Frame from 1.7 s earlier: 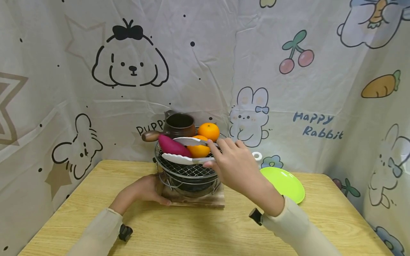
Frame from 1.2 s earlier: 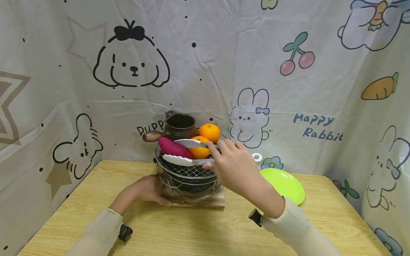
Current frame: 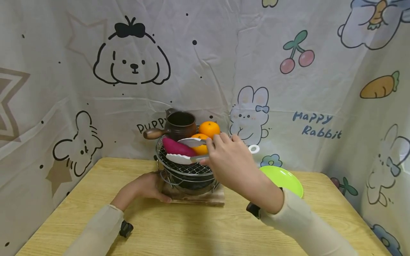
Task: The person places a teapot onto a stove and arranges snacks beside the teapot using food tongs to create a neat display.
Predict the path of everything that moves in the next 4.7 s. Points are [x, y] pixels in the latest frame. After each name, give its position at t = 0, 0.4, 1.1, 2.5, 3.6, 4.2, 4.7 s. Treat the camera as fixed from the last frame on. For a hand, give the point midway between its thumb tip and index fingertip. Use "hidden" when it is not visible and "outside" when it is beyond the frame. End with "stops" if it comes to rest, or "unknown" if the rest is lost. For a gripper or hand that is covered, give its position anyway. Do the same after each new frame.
white-tipped metal food tongs: [199, 157] [198, 160] [202, 165] [216, 157] [225, 151] [238, 140] [251, 135]
right hand: [207, 153] [205, 153] [207, 154] [221, 146] [234, 139] [249, 131] [259, 130]

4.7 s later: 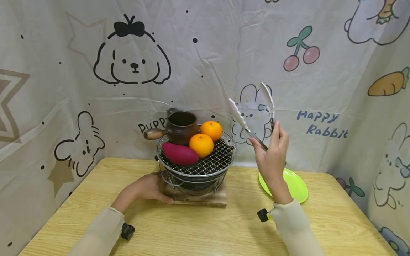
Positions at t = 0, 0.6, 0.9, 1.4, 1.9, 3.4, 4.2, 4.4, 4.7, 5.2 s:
white-tipped metal food tongs: [253, 135] [250, 136] [248, 138] [251, 136] [253, 140] [245, 168] [241, 180] [240, 182] [238, 185] [239, 187]
right hand: [262, 130] [259, 133] [258, 135] [261, 134] [263, 139] [253, 163] [248, 176] [247, 179] [246, 181] [248, 183]

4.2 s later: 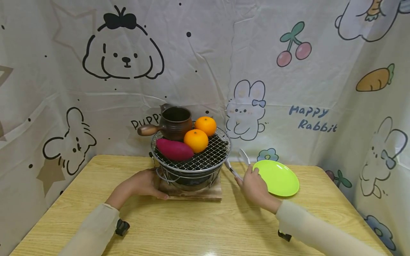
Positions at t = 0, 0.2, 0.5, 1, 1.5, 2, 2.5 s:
right hand: [243, 171] [241, 173] [240, 176] [242, 178] stops

